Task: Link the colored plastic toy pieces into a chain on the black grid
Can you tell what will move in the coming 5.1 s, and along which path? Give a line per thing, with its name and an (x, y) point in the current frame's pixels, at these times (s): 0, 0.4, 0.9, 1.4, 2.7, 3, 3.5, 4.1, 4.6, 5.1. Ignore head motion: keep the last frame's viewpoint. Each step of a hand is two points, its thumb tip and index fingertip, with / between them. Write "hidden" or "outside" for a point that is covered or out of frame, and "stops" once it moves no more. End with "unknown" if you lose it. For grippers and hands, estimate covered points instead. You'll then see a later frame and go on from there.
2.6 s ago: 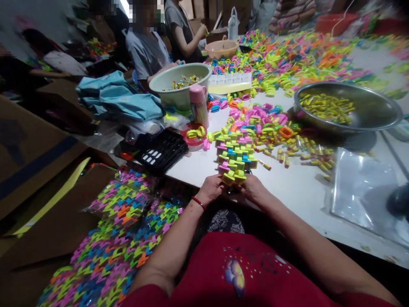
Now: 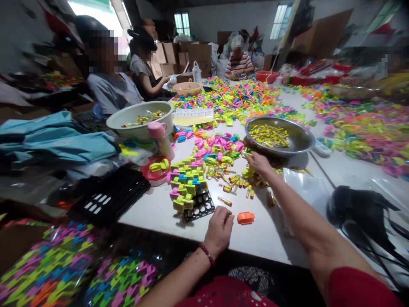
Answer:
orange plastic toy piece: (246, 218) (246, 218) (246, 218) (246, 218) (249, 221) (239, 223) (237, 238) stops
pink plastic toy piece: hidden (251, 154) (225, 193) (202, 200) (199, 195) stops
small yellow peg: hidden hidden hidden hidden (257, 195) (263, 203) (253, 239) (251, 238) (252, 240) (250, 243)
left hand: (232, 217)/(234, 219) (239, 222)/(239, 221) (209, 232)/(212, 224) (190, 210)/(196, 197) (247, 219)/(246, 220) (244, 225)/(242, 220) (238, 235)/(236, 242) (241, 235)/(240, 237) (246, 240)/(242, 243) (247, 238)/(242, 241)
right hand: (247, 158)/(250, 156) (245, 164)/(251, 163) (219, 204)/(218, 199) (201, 208)/(196, 210) (255, 196)/(256, 198) (261, 204)/(259, 200) (252, 241)/(242, 230) (252, 238)/(243, 236) (249, 244)/(246, 243) (247, 243)/(250, 252)

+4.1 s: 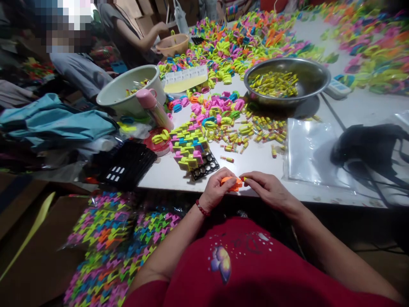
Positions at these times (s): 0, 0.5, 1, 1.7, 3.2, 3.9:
orange plastic toy piece: (232, 182) (232, 184) (233, 183) (230, 183) (264, 141) (264, 141)
small yellow peg: (244, 181) (246, 182) (245, 186) (242, 190) (271, 155) (271, 155)
small yellow peg: hidden hidden hidden hidden (250, 163) (241, 174)
right hand: (246, 181)/(239, 181) (244, 186)/(242, 187) (243, 187)/(247, 193) (239, 190)/(247, 197) (247, 165)/(245, 158) (243, 176)/(236, 174)

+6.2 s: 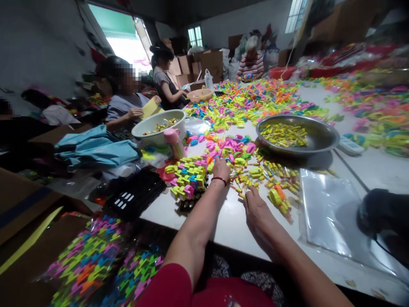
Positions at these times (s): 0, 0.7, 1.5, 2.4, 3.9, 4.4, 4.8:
yellow plastic toy piece: hidden (236, 179) (250, 207) hidden hidden hidden hidden
yellow plastic toy piece: hidden hidden hidden (261, 192) (250, 225) stops
blue plastic toy piece: hidden (241, 182) (249, 193) stops
small yellow peg: (243, 195) (259, 204) (264, 208) hidden hidden hidden hidden
small yellow peg: hidden hidden hidden (281, 213) (261, 227) (263, 229) (265, 232)
left hand: (230, 166)/(228, 164) (240, 176)/(239, 177) (244, 185)/(252, 191) (261, 196)/(262, 195) (249, 216)/(248, 221) (250, 220)/(249, 224) (251, 220)/(249, 225)
right hand: (247, 200)/(242, 197) (257, 205)/(254, 200) (256, 210)/(259, 212) (280, 217)/(275, 212) (262, 230)/(254, 225) (262, 229)/(254, 223) (256, 236)/(254, 230)

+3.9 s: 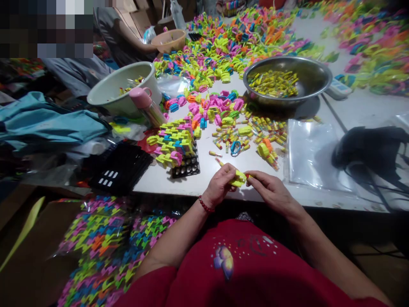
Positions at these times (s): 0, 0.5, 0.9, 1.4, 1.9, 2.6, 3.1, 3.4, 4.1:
yellow plastic toy piece: (238, 178) (238, 180) (239, 181) (235, 181) (261, 150) stops
blue plastic toy piece: (235, 148) (235, 148) (235, 148) (235, 148) (235, 148) (236, 151) (235, 172) (236, 174) (237, 175)
small yellow peg: (248, 178) (250, 179) (252, 181) (249, 186) (268, 161) hidden hidden hidden hidden
small yellow peg: hidden hidden hidden hidden hidden (257, 161) (247, 175) (248, 177) (251, 179)
left hand: (237, 170)/(236, 175) (238, 173)/(238, 177) (239, 173)/(237, 178) (240, 176)/(237, 181) (214, 156)/(218, 152) (236, 151)/(233, 159) (243, 182)/(238, 177) (245, 184)/(239, 178) (240, 183)/(239, 179)
right hand: (249, 180)/(242, 177) (250, 179)/(242, 176) (244, 185)/(242, 182) (241, 186)/(245, 192) (225, 166)/(224, 163) (259, 164)/(255, 161) (247, 177)/(241, 171) (249, 177)/(242, 174) (244, 181)/(246, 183)

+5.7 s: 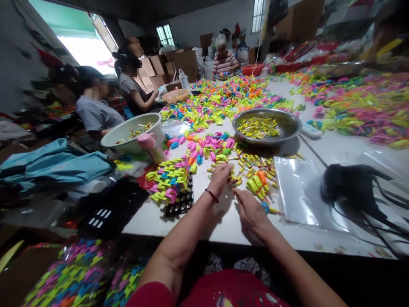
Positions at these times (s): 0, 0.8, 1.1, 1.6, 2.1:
yellow plastic toy piece: (230, 169) (223, 216) (222, 217) (223, 216) (220, 219)
small yellow peg: (235, 193) (234, 212) (234, 216) (237, 220) (234, 223)
left hand: (234, 164)/(235, 172) (230, 227)/(233, 213) (230, 227)/(229, 221) (229, 226)/(229, 222) (225, 227)/(224, 226)
right hand: (239, 199)/(233, 190) (236, 216)/(232, 210) (236, 218)/(231, 215) (233, 224)/(230, 219) (228, 225)/(231, 228)

